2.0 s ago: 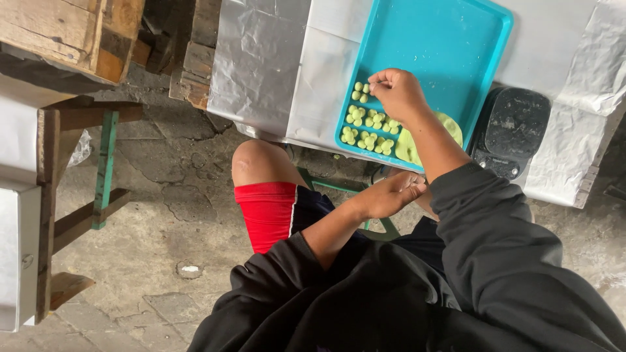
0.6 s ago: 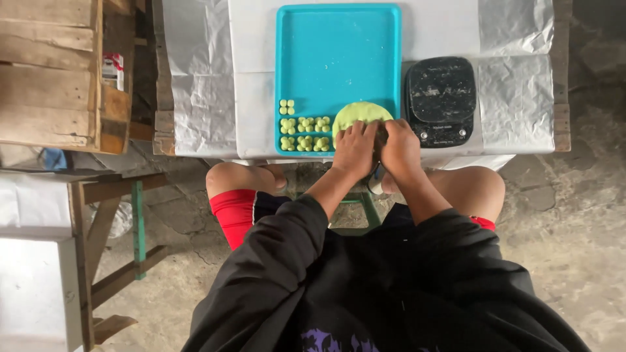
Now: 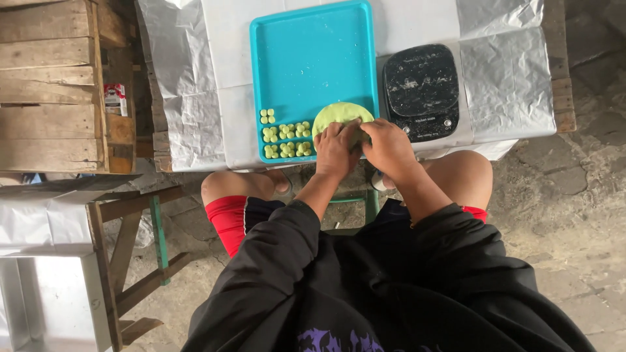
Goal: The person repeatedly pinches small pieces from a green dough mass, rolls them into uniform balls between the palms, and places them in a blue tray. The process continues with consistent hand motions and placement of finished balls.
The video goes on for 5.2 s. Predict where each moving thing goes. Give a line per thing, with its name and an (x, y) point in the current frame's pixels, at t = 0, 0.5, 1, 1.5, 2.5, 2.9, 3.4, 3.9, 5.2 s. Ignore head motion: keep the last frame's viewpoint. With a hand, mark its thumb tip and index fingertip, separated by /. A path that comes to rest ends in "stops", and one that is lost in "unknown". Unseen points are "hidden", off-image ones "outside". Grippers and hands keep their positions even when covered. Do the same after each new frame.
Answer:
small green dough piece: hidden hidden hidden hidden (408, 102) (325, 181) (317, 206) (329, 203) (324, 204)
left hand: (360, 149)/(358, 123) (357, 144)/(356, 124) (359, 147)/(356, 123) (357, 145)/(356, 122) (348, 147)/(348, 130) (324, 184)/(333, 181) (327, 202)/(331, 205) (328, 198)/(328, 191) (324, 203)/(325, 198)
right hand: (366, 142)/(362, 129) (367, 144)/(363, 132) (364, 139)/(361, 132) (365, 142)/(361, 131) (398, 123)/(415, 97) (342, 196)/(327, 184) (322, 216)/(321, 209) (329, 211)/(332, 205) (328, 208)/(326, 203)

